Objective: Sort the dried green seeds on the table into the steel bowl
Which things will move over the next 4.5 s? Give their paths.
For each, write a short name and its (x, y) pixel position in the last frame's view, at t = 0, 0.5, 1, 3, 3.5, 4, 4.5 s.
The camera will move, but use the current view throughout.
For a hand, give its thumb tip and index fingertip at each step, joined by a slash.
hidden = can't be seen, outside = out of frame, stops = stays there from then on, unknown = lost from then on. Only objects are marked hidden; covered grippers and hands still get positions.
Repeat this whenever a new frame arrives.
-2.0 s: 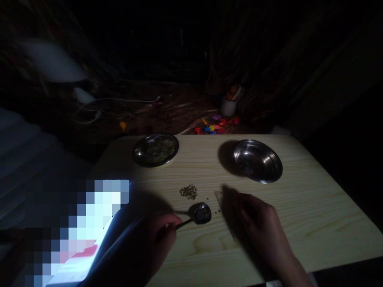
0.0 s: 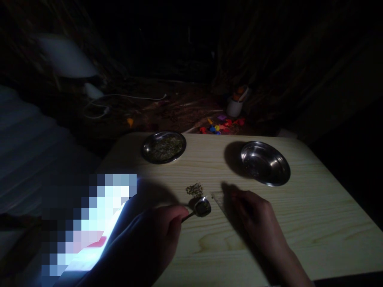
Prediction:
metal spoon: (196, 211) hidden hidden (198, 186) (250, 150) (257, 157) (168, 173)
clear plastic triangle ruler: (223, 205) (222, 208) (222, 212) (236, 209) (247, 200) (245, 201) (234, 207)
right hand: (238, 203)/(229, 198) (235, 205)/(228, 201) (234, 207)/(227, 206) (251, 213)/(244, 202) (264, 202)/(269, 177) (263, 200)/(262, 180) (252, 208)/(245, 196)

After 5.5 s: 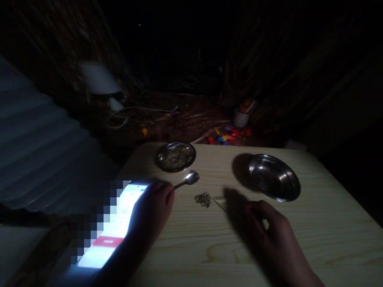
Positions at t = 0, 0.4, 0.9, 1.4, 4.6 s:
clear plastic triangle ruler: (226, 206) (221, 202) (213, 197) (208, 197) (209, 200)
left hand: (172, 191)/(173, 192) (173, 187)/(174, 187) (173, 184)/(175, 183) (181, 213)/(184, 207) (174, 238)/(173, 228)
right hand: (248, 213)/(245, 215) (234, 202)/(230, 207) (222, 197)/(218, 201) (217, 196)/(214, 202) (218, 200)/(214, 204)

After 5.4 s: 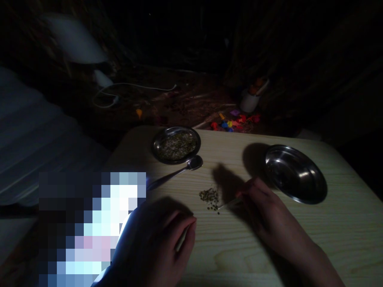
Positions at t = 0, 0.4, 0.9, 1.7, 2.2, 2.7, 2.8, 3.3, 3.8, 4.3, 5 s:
clear plastic triangle ruler: (229, 201) (229, 198) (228, 198) (228, 198) (224, 197) (225, 198) (225, 198) (226, 198) (225, 197) (236, 205) outside
left hand: (191, 227)/(196, 224) (190, 228)/(196, 225) (191, 227)/(197, 226) (190, 228)/(195, 227) (190, 227)/(196, 226) (190, 226)/(196, 226) (191, 227)/(196, 226) (190, 226)/(196, 227) (187, 217)/(193, 205) (188, 198)/(193, 189) (297, 173)/(283, 175)
right hand: (247, 203)/(235, 202) (245, 197)/(238, 202) (244, 195)/(238, 199) (243, 194)/(238, 198) (237, 196)/(231, 199) (238, 196)/(232, 200) (238, 196)/(232, 200) (239, 195)/(233, 198) (236, 196)/(231, 200) (253, 201)/(246, 203) outside

